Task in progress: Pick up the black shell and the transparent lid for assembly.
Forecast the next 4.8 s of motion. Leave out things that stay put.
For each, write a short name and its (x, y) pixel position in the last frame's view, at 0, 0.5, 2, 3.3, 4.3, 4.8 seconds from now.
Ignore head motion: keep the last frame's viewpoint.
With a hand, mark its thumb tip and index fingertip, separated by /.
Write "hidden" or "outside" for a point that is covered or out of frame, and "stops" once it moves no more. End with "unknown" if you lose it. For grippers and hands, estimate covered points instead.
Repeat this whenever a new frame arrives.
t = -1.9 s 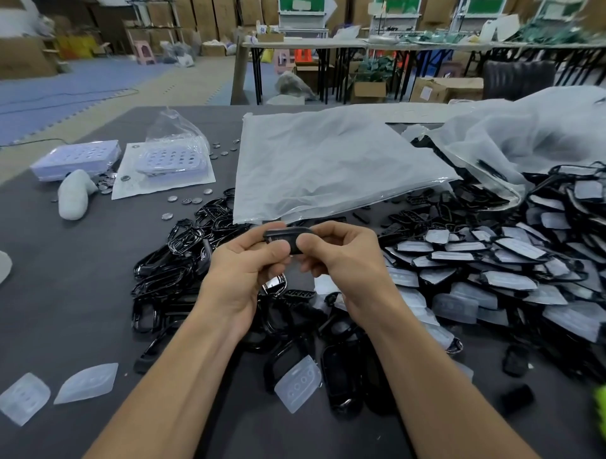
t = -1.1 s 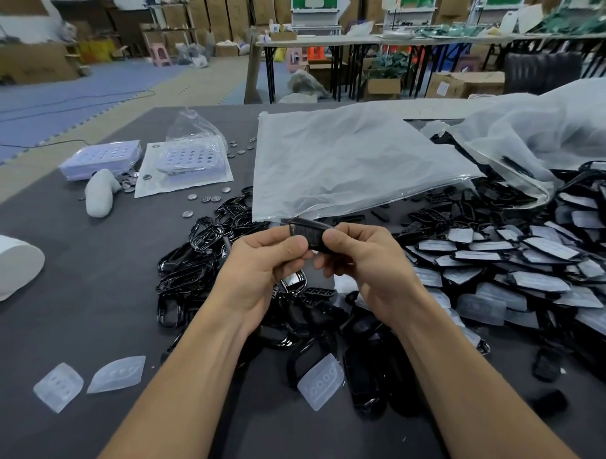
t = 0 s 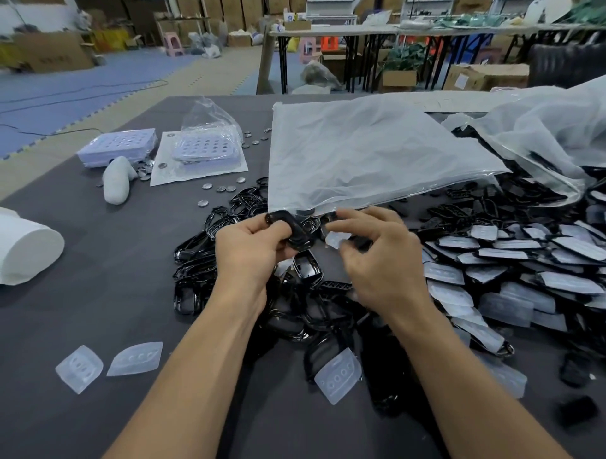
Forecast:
black key fob shell: (290, 229) (295, 236) (309, 238) (322, 239) (317, 234) (323, 238)
translucent plastic lid: (336, 238) (335, 236) (323, 232) (329, 239) (318, 234) (323, 238)
left hand: (291, 232)/(300, 225) (294, 234)/(305, 228) (309, 237)/(320, 227) (325, 235)/(341, 227) (312, 233)/(329, 222) (317, 236)/(327, 227)
right hand: (341, 242)/(325, 223) (335, 229)/(331, 227) (324, 231)/(315, 231) (327, 234)/(337, 248) (326, 240)/(328, 244) (335, 233)/(332, 235)

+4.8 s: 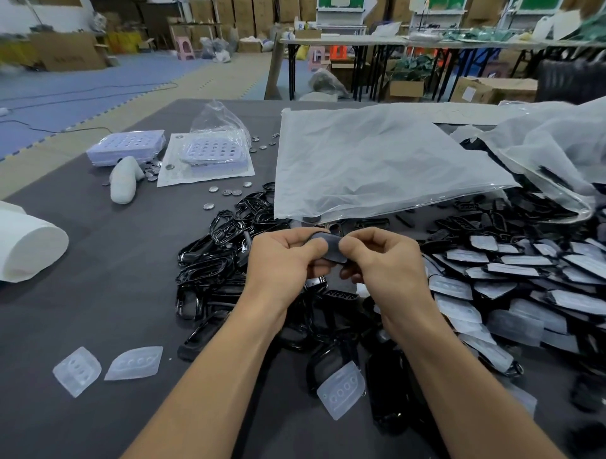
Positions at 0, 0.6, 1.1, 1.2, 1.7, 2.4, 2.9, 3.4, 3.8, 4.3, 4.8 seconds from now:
black key fob shell: (329, 247) (336, 248) (337, 258) (339, 255) (345, 250) (342, 257) (344, 255) (343, 252) (345, 252) (421, 254) (455, 255)
translucent plastic lid: (329, 247) (336, 248) (337, 258) (339, 255) (345, 250) (342, 257) (344, 254) (343, 252) (345, 252) (419, 254) (454, 254)
left hand: (323, 244)/(333, 236) (321, 245)/(331, 238) (327, 244)/(340, 248) (327, 242)/(341, 244) (329, 246)/(336, 245) (327, 262)/(337, 252) (330, 252)/(332, 252) (328, 248)/(329, 246) (330, 249)/(329, 245) (357, 244)/(357, 243) (333, 271)/(334, 251)
right hand: (341, 242)/(338, 244) (346, 242)/(341, 238) (342, 248)/(337, 248) (347, 248)/(337, 246) (345, 256)/(341, 240) (352, 251)/(341, 245) (347, 258)/(341, 239) (351, 250)/(343, 239) (353, 255)/(345, 238) (420, 270)/(404, 239) (444, 235)/(408, 229)

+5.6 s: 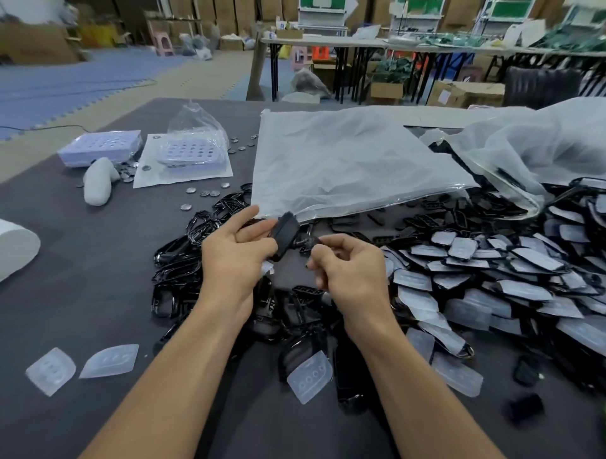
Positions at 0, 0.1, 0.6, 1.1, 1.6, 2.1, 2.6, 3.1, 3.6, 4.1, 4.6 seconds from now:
black key fob shell: (282, 236) (284, 230) (280, 234) (276, 238) (292, 231) (307, 233) (310, 234) (316, 223) (315, 216) (306, 231) (303, 234)
small black button insert: (315, 242) (309, 239) (327, 249) (314, 242) (316, 234) (338, 247) hidden hidden hidden hidden hidden
left hand: (272, 251)/(261, 209) (273, 253)/(264, 213) (282, 262)/(297, 236) (258, 239)/(273, 227) (281, 238)/(285, 222) (289, 238)/(293, 222) (287, 239)/(291, 223) (303, 235)/(303, 234) (305, 231)/(315, 232) (310, 238)/(304, 221) (307, 235)/(306, 223)
right hand: (312, 249)/(310, 247) (313, 245)/(313, 247) (328, 235)/(329, 232) (322, 242)/(322, 234) (318, 237)/(322, 229) (329, 233)/(319, 217) (336, 235)/(329, 226) (317, 234)/(313, 219) (318, 234)/(315, 221) (312, 242)/(309, 230) (308, 247)/(308, 233)

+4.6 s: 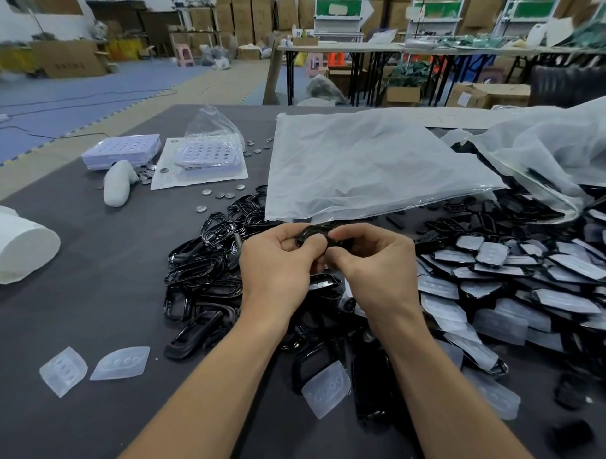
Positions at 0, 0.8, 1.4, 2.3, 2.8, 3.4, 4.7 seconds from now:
black key fob shell: (320, 237) (327, 245) (332, 243) (324, 254) (331, 250) (323, 247) (307, 245)
left hand: (324, 238)/(324, 225) (327, 254)/(326, 249) (327, 252)/(324, 231) (324, 262)/(333, 242) (330, 242)/(326, 231) (313, 235)/(319, 228) (308, 244)/(315, 241)
right hand: (325, 251)/(326, 235) (332, 254)/(343, 243) (333, 251)/(336, 240) (330, 251)/(328, 244) (331, 256)/(328, 245) (331, 247)/(331, 250) (333, 271)/(339, 266)

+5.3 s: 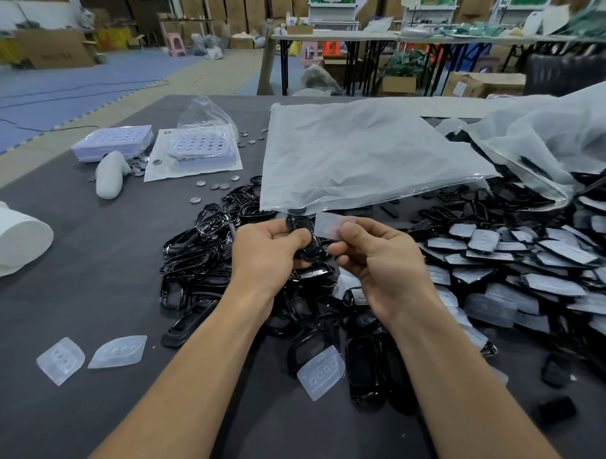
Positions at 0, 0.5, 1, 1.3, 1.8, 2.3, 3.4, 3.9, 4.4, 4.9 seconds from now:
black key fob shell: (306, 238) (307, 238) (311, 239) (314, 238) (314, 263) (318, 258) (318, 239) (320, 244) (322, 240) (329, 238)
translucent plastic lid: (330, 225) (335, 221) (318, 241) (318, 257) (324, 253) (318, 261) (318, 237) (320, 244) (322, 238) (327, 238)
left hand: (306, 234)/(313, 229) (308, 234)/(313, 227) (320, 246)/(323, 236) (317, 247)/(314, 242) (329, 241)/(335, 255) (318, 248)/(338, 248) (316, 238)/(333, 218) (319, 233)/(321, 230) (312, 234)/(314, 228) (320, 244)/(322, 233)
right hand: (338, 228)/(338, 225) (335, 229)/(342, 231) (326, 248)/(330, 254) (331, 259)/(331, 264) (330, 242)/(332, 244) (331, 250)/(334, 256) (326, 234)/(324, 248) (325, 240)/(320, 245) (319, 251)/(313, 250) (338, 243)/(331, 230)

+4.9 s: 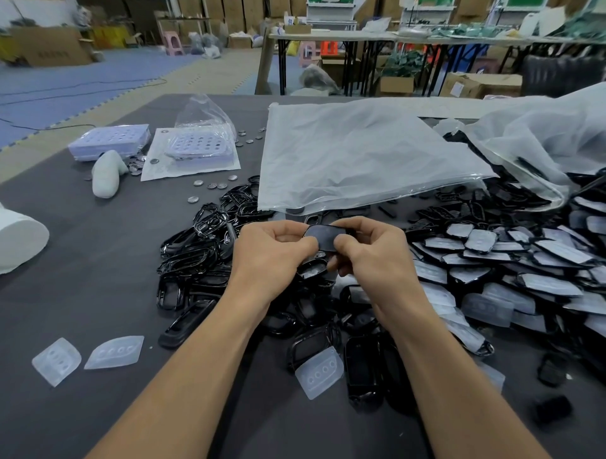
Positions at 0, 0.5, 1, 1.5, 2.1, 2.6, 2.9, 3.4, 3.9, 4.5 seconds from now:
black key fob shell: (328, 238) (330, 238) (326, 243) (326, 245) (324, 244) (337, 246) (442, 233) hidden hidden hidden
translucent plastic lid: (326, 238) (328, 238) (326, 243) (326, 245) (324, 244) (334, 246) (441, 232) hidden hidden hidden
black key fob shell: hidden hidden hidden hidden hidden hidden hidden hidden (274, 236) (297, 231)
left hand: (319, 244)/(321, 233) (317, 242)/(320, 236) (312, 242)/(315, 238) (317, 237)/(324, 240) (315, 237)/(322, 236) (324, 239)/(331, 240) (331, 243)/(339, 235) (335, 259)/(316, 248) (298, 229)/(298, 231) (292, 226)/(290, 210)
right hand: (336, 243)/(330, 230) (335, 247)/(323, 233) (340, 234)/(327, 234) (343, 235)/(324, 235) (338, 238)/(323, 233) (338, 263)/(318, 233) (458, 247)/(430, 221) (369, 234)/(352, 234) (335, 263)/(330, 257) (322, 252)/(328, 243)

